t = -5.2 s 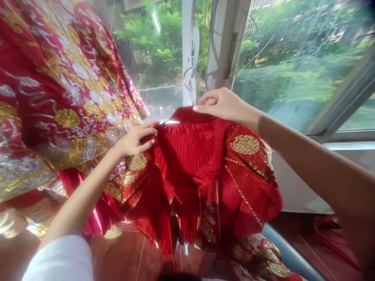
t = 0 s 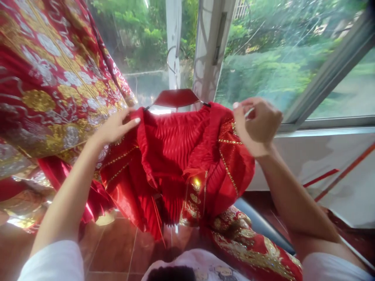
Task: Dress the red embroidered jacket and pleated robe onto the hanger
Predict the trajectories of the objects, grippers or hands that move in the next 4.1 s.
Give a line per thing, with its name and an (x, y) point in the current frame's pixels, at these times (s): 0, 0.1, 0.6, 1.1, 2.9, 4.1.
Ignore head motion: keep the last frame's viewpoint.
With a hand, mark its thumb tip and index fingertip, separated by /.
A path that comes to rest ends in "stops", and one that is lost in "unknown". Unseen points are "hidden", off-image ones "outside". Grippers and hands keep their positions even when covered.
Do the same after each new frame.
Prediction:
red pleated robe with gold trim: (179, 165) (178, 166) (182, 165) (185, 170) (183, 167) (177, 173)
red-brown hanger with metal hook: (176, 98) (176, 98) (168, 99) (166, 100) (165, 98) (178, 98)
left hand: (140, 118)/(140, 113) (156, 112)/(155, 100) (208, 94)/(198, 97) (208, 92)/(196, 97) (207, 88)/(203, 94) (138, 121)/(140, 115)
right hand: (229, 109)/(232, 114) (212, 124)/(222, 127) (243, 113)/(251, 117) (271, 94)/(264, 92) unknown

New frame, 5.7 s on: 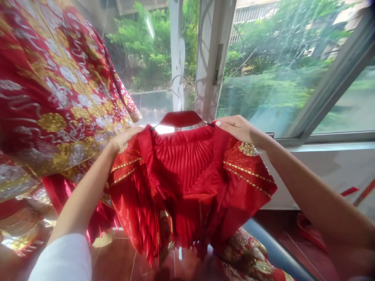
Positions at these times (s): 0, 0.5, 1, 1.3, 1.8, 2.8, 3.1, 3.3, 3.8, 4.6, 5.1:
red pleated robe with gold trim: (185, 186) (188, 177) (190, 178) (192, 175) (191, 174) (192, 171) (191, 172) (188, 172) (190, 174) stops
left hand: (146, 127)/(146, 133) (171, 213)/(173, 214) (179, 213)/(182, 215) (180, 220)/(183, 222) (180, 223)/(181, 219) (182, 226)/(182, 220) (178, 216)/(177, 210) (169, 208)/(177, 202) (180, 216)/(185, 222) (175, 196)/(172, 197) (175, 208)/(170, 209)
right hand: (213, 122)/(211, 127) (200, 217)/(197, 214) (177, 209)/(178, 214) (178, 215)/(182, 226) (181, 202)/(183, 214) (175, 187)/(180, 199) (182, 216)/(184, 232) (176, 220)/(176, 234) (185, 204)/(191, 218) (182, 217)/(179, 225) (181, 215)/(177, 221)

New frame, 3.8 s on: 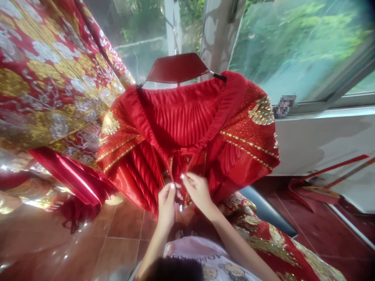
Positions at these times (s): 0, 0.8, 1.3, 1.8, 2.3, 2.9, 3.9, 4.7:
red pleated robe with gold trim: (186, 144) (189, 145) (189, 143) (187, 143) (187, 145) (185, 153) (186, 149) (184, 154)
left hand: (175, 184)/(180, 188) (170, 166)/(166, 168) (171, 177)/(166, 178) (170, 182)/(173, 180) (181, 177)/(183, 184) (127, 137)/(127, 143) (187, 138)/(185, 134) (145, 126)/(138, 123)
right hand: (181, 173)/(186, 185) (176, 185)/(174, 191) (176, 184)/(172, 188) (179, 181)/(175, 187) (182, 180)/(179, 187) (228, 127)/(224, 128) (198, 135)/(188, 133) (224, 114)/(225, 112)

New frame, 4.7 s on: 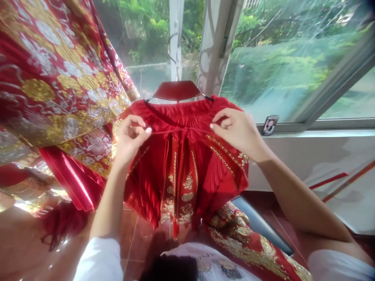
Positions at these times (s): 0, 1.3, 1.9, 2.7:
left hand: (150, 132)/(145, 129) (162, 134)/(166, 135) (174, 130)/(167, 128) (168, 131)/(163, 129)
right hand: (215, 126)/(216, 125) (194, 131)/(184, 111) (198, 130)/(189, 113) (203, 127)/(198, 113)

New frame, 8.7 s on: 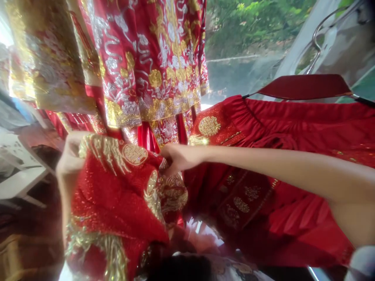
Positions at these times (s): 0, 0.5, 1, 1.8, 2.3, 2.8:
red jacket with gold embroidery: (120, 203) (121, 184) (159, 182) (174, 178) (188, 152) (213, 156)
right hand: (166, 177)/(172, 170) (168, 210)/(167, 206) (168, 139)/(174, 136) (192, 147)/(191, 143) (207, 94)/(215, 91) (242, 90)/(248, 87)

